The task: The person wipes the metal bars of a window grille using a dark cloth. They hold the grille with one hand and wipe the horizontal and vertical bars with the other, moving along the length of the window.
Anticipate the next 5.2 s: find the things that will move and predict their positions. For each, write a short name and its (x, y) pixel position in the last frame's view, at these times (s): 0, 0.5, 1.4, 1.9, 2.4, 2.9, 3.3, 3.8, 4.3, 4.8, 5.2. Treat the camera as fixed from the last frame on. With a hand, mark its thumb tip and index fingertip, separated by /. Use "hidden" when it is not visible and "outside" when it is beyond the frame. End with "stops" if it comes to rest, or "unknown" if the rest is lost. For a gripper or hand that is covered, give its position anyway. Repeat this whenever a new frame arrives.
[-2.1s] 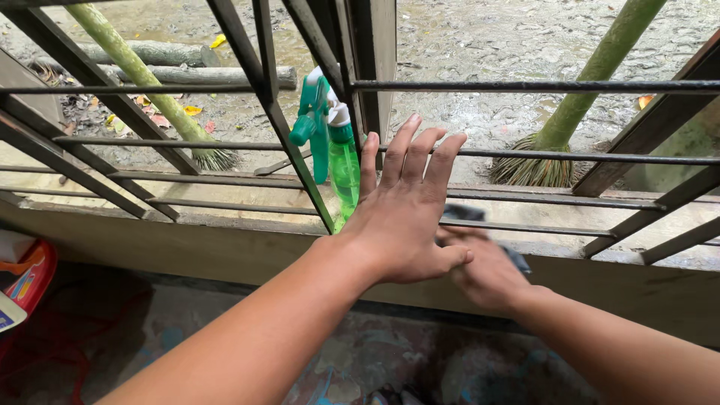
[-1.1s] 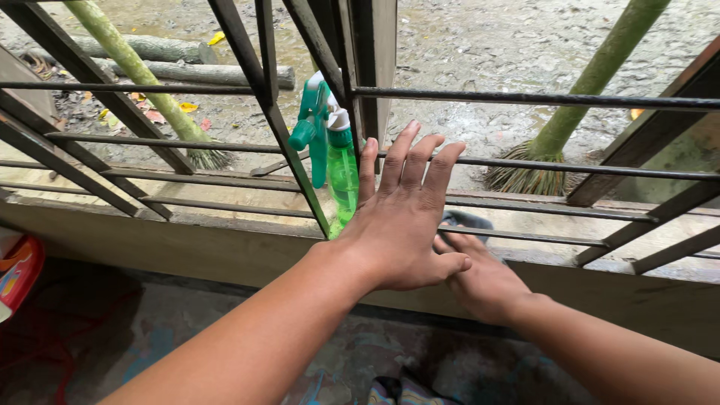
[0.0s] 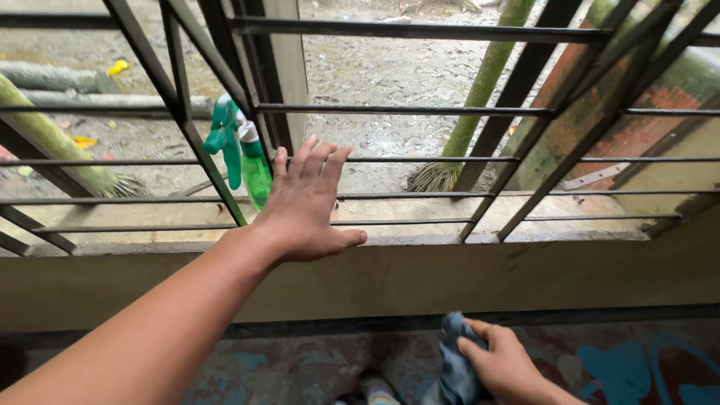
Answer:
dark blue-grey cloth: (457, 360) (434, 353) (302, 327) (263, 295) (244, 260) (251, 223) (243, 222) (236, 210) (125, 226) (218, 209) (130, 216)
left hand: (364, 240)/(346, 145) (326, 378)/(301, 268) (48, 313)/(12, 216) (80, 234)/(75, 153) (85, 227)/(78, 154) (59, 212)/(38, 148) (48, 214)/(15, 146) (46, 224)/(21, 147) (43, 219)/(16, 145) (42, 228)/(21, 149) (44, 235)/(34, 155)
right hand: (460, 341)/(458, 325) (443, 325)/(429, 320) (317, 299)/(310, 307) (271, 274)/(273, 283) (243, 245)/(276, 233) (243, 228)/(266, 204) (232, 233)/(256, 210) (194, 247)/(219, 222) (146, 261)/(167, 230) (174, 248)/(188, 211) (140, 263)/(156, 239)

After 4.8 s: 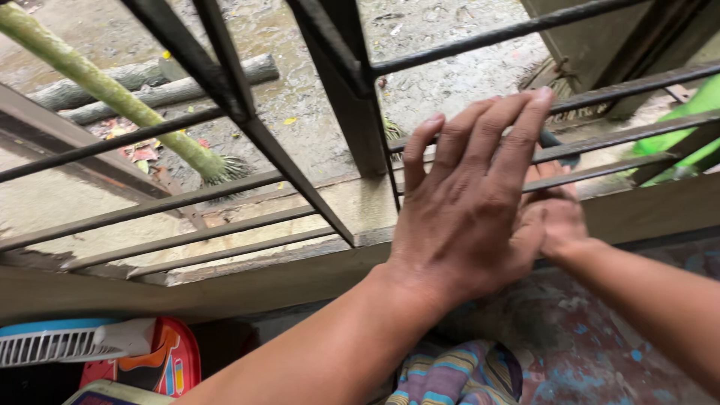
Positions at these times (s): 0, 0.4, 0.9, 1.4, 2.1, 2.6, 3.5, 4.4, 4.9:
dark blue-grey cloth: (557, 149) (401, 188) (596, 185) (442, 193) (569, 178) (557, 169) (477, 169) (555, 167) (455, 202)
left hand: (530, 217)/(537, 91) (531, 226)/(545, 97) (462, 265)/(457, 215) (354, 232)/(336, 191) (368, 240)/(346, 187) stops
right hand: (486, 214)/(490, 164) (449, 241)/(443, 209) (592, 199)/(589, 169) (445, 224)/(431, 193) (565, 182)/(568, 151) (547, 183)/(555, 160) (470, 202)/(474, 165) (531, 199)/(551, 164) (451, 229)/(447, 195)

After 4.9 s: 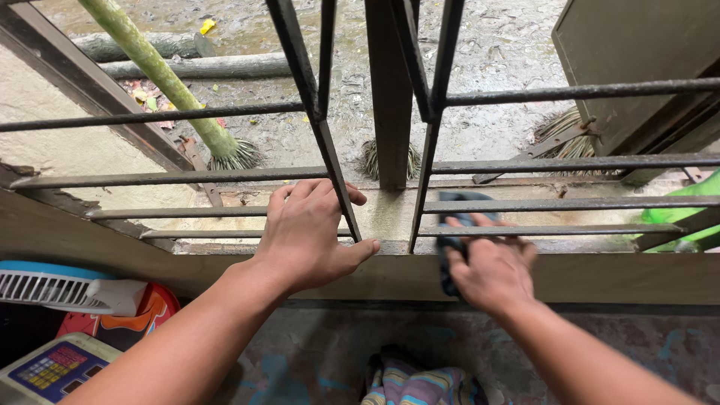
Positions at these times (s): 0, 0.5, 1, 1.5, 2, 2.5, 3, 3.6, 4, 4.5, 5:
dark blue-grey cloth: (458, 231) (572, 221) (482, 221) (514, 209) (510, 208) (497, 212) (487, 228) (472, 212) (494, 226) (508, 303) (494, 338)
left hand: (374, 247)/(360, 197) (374, 247)/(359, 196) (372, 249)/(356, 195) (374, 247)/(359, 193) (372, 249)/(358, 195) (377, 248)/(362, 191) (377, 246)/(360, 190) (374, 248)/(358, 192) (371, 251)/(354, 193) (367, 260)/(342, 180) (332, 261)/(297, 175)
right hand: (450, 256)/(451, 223) (552, 248)/(560, 215) (501, 270)/(487, 241) (498, 254)/(501, 214) (514, 243)/(507, 213) (463, 236)/(470, 205) (475, 262)/(466, 233) (474, 259)/(474, 229) (509, 278)/(493, 239) (527, 298)/(504, 273) (505, 331)/(480, 308)

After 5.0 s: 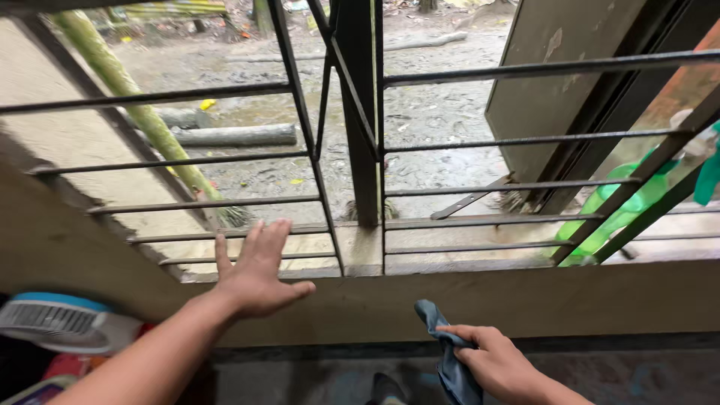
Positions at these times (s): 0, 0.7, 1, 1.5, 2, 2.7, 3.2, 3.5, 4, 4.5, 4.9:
dark blue-grey cloth: (450, 358) (375, 309) (355, 259) (365, 259) (367, 289) (378, 256) (365, 288) (370, 285) (372, 273) (334, 306) (316, 259)
left hand: (311, 288)/(285, 217) (248, 295)/(232, 227) (234, 293)/(240, 229) (223, 300)/(234, 228) (227, 301)/(231, 227) (232, 303)/(234, 229) stops
right hand: (457, 350)/(438, 333) (380, 290)/(375, 266) (368, 241)/(360, 221) (372, 262)/(357, 243) (376, 277)/(381, 263) (377, 267)/(367, 241) (369, 280)/(382, 267) (378, 261)/(391, 269) (377, 262)/(377, 250) (346, 303)/(348, 301) (299, 284)/(317, 252)

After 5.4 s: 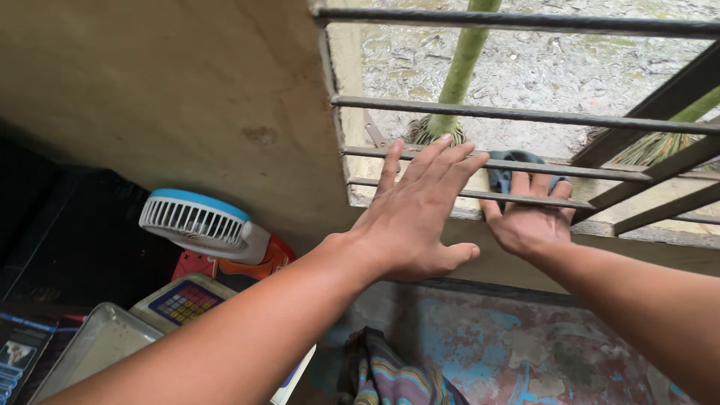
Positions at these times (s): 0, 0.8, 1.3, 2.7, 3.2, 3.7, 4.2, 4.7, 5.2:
dark blue-grey cloth: (520, 175) (451, 191) (473, 188) (557, 174) (504, 189) (492, 202) (520, 210) (515, 206) (529, 195)
left hand: (470, 254)/(479, 154) (418, 234)/(412, 133) (419, 239)/(408, 136) (445, 240)/(425, 146) (449, 229)/(420, 147) (439, 234)/(425, 142) (433, 235)/(425, 137) (428, 153)/(424, 127) (440, 195)/(457, 64)
right hand: (482, 201)/(523, 161) (422, 241)/(423, 197) (431, 224)/(443, 187) (509, 185)/(545, 161) (458, 219)/(482, 184) (465, 251)/(472, 206) (495, 258)/(500, 210) (493, 245)/(496, 206) (484, 229)/(511, 192)

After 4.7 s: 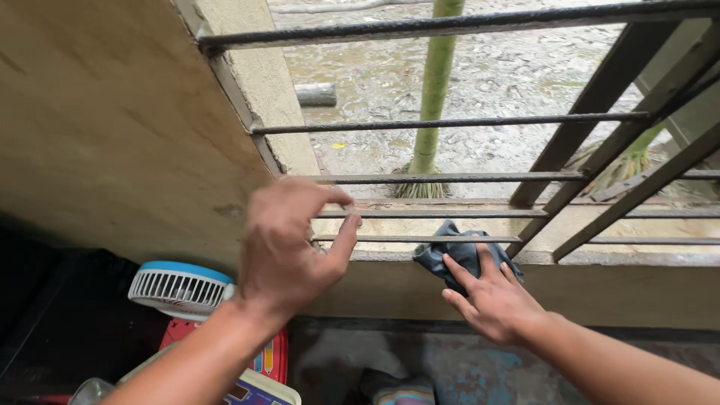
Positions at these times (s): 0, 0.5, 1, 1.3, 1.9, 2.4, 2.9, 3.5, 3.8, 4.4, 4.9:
dark blue-grey cloth: (464, 253) (476, 241) (434, 247) (383, 244) (475, 220) (410, 243) (475, 218) (386, 241) (442, 223) (465, 277) (537, 246)
left hand: (355, 224)/(350, 202) (374, 258)/(364, 153) (387, 262)/(363, 145) (385, 260)/(360, 144) (390, 259)/(363, 143) (389, 261)/(365, 144) (389, 261)/(364, 143) (384, 259)/(365, 144) (390, 259)/(362, 143) (389, 258)/(362, 142) (393, 251)/(357, 139)
right hand: (447, 293)/(449, 253) (438, 277)/(462, 239) (399, 292)/(414, 243) (354, 305)/(371, 279) (433, 248)/(462, 217) (393, 294)/(388, 247) (438, 246)/(460, 211) (352, 298)/(353, 250) (420, 258)/(428, 217) (445, 328)/(449, 285) (544, 235)/(524, 256)

